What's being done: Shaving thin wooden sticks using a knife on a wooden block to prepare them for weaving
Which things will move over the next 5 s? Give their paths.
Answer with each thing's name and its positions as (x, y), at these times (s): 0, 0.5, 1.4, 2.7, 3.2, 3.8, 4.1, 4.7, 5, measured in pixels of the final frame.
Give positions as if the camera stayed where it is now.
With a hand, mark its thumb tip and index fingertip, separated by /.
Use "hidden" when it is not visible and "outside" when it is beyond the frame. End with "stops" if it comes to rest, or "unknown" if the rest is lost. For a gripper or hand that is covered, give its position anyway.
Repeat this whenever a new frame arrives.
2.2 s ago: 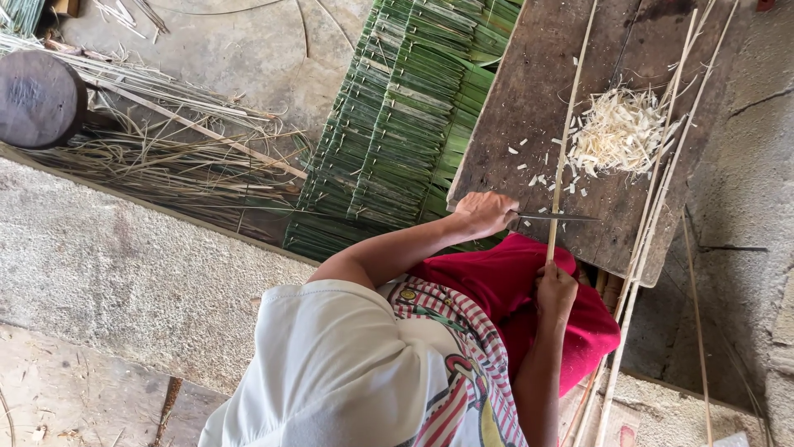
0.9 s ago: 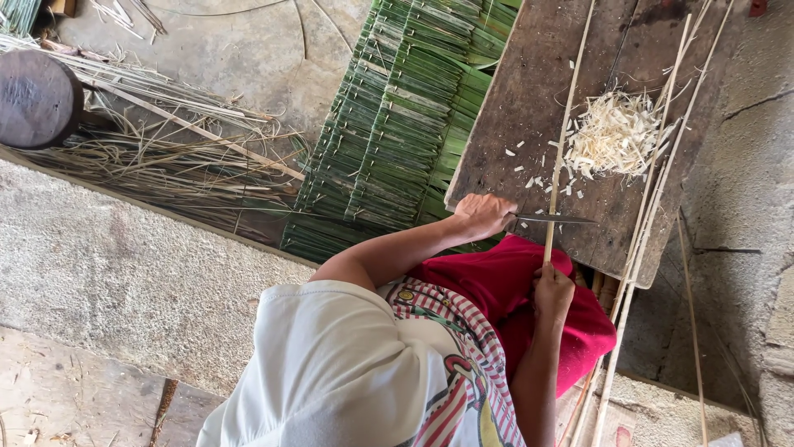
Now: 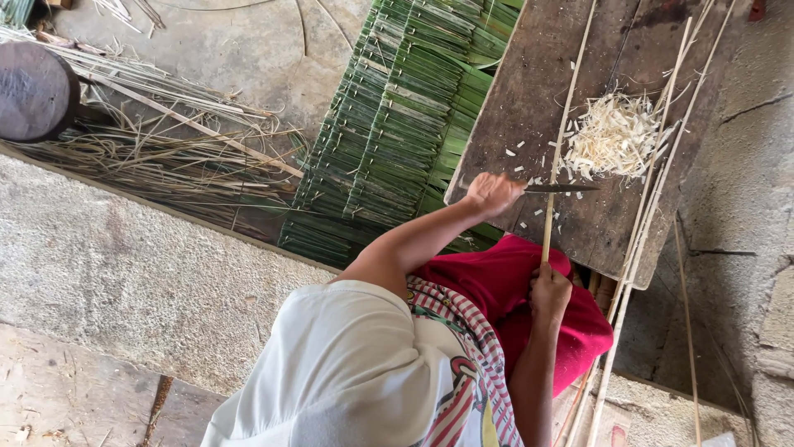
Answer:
knife: (540, 189) (533, 219) (539, 196) (546, 217) (553, 217) (550, 215) (546, 218) stops
thin wooden stick: (561, 134) (562, 135) (564, 144) (567, 190) (573, 191) (571, 169) (578, 157) (581, 153) (584, 153)
left hand: (520, 188)/(508, 200) (506, 218)/(508, 224) (517, 206)/(520, 203) (517, 218)/(520, 213) (526, 217)/(530, 210) (525, 216)/(523, 215) stops
right hand: (543, 263)/(530, 273) (544, 262)/(531, 272) (544, 261)/(531, 270) (550, 250)/(536, 257) stops

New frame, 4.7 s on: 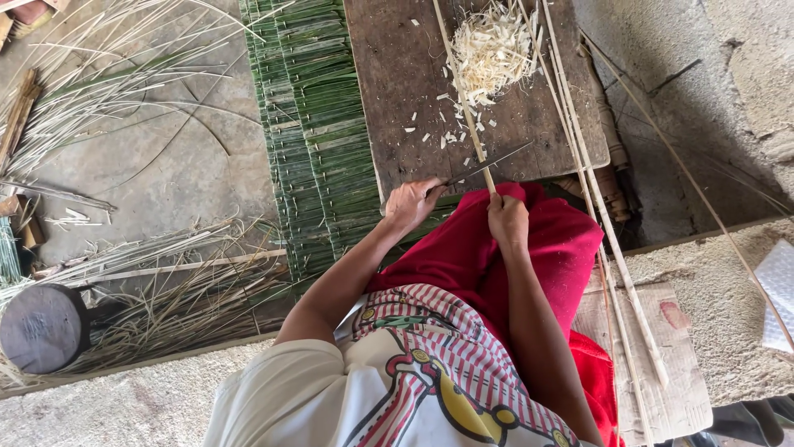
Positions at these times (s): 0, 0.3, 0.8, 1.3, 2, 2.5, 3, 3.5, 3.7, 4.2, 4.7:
thin wooden stick: (463, 97) (463, 96) (462, 94) (462, 91) (463, 92) (463, 93) (477, 131) stops

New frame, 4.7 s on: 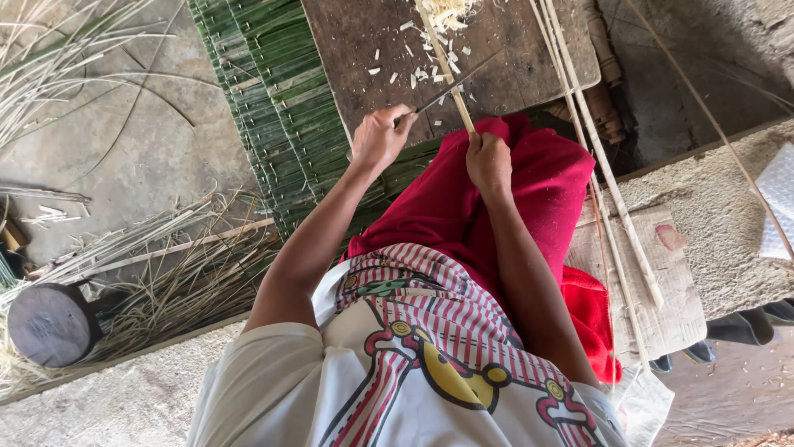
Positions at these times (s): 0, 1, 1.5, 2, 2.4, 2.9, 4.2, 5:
knife: (434, 99) (421, 73) (431, 106) (422, 70) (425, 106) (426, 84) (437, 121) (440, 125)
thin wooden stick: (444, 66) (437, 68) (438, 72) (437, 71) (436, 70) (429, 52) (443, 76) (442, 75)
left hand: (414, 120)/(413, 120) (402, 85)/(407, 95) (410, 125)/(413, 119) (407, 91)/(405, 100) (403, 125)/(404, 122) (409, 98)/(406, 114) (409, 144)/(413, 142) (418, 146)/(420, 140)

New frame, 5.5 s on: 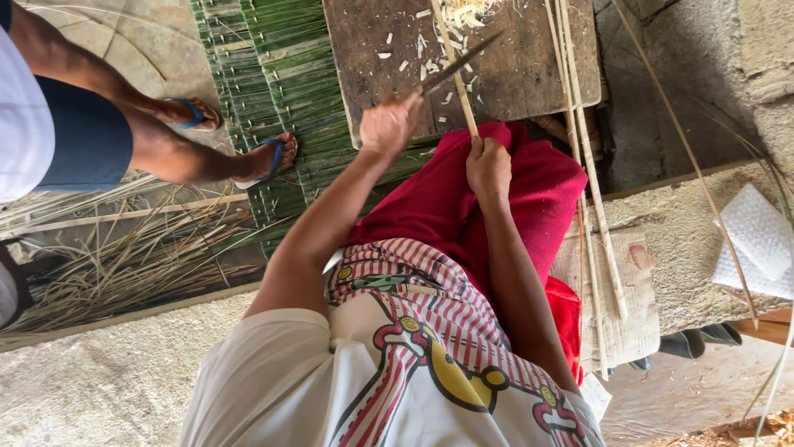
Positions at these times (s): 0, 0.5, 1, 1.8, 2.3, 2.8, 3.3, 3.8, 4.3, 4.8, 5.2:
knife: (438, 78) (445, 115) (440, 121) (438, 123) (438, 123) (448, 117) (452, 107) (454, 112) (450, 114) (436, 81) (432, 89)
thin wooden stick: (454, 68) (456, 69) (457, 74) (459, 74) (457, 70) (462, 68) (462, 63) (460, 63) (456, 61) (445, 30) (436, 7)
left hand: (420, 102)/(422, 94) (420, 135)/(422, 134) (412, 138)/(418, 133) (414, 143)/(419, 136) (419, 137)/(421, 131) (425, 132)/(427, 124) (435, 127)/(434, 125) (430, 130)/(432, 122) (420, 132)/(424, 125) (414, 104)/(416, 94) (414, 109)/(414, 100)

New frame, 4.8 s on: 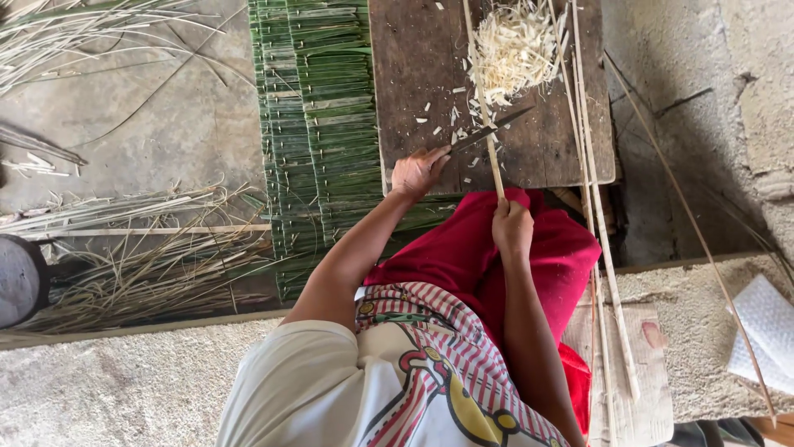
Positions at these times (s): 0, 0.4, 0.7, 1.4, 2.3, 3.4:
knife: (469, 140) (465, 146) (465, 135) (471, 170) (479, 174) (474, 171)
thin wooden stick: (481, 99) (475, 81) (494, 139) (477, 135) (477, 143) (480, 137)
left hand: (447, 157)/(449, 149) (446, 161)/(447, 154) (448, 157)/(447, 158) (450, 188)/(459, 174) (453, 196)/(462, 184) (454, 188)/(460, 183)
right hand: (502, 199)/(496, 211) (498, 204)/(501, 213) (505, 202)/(496, 204) (497, 201)/(483, 202) (499, 202)/(479, 201) (496, 191)/(482, 211)

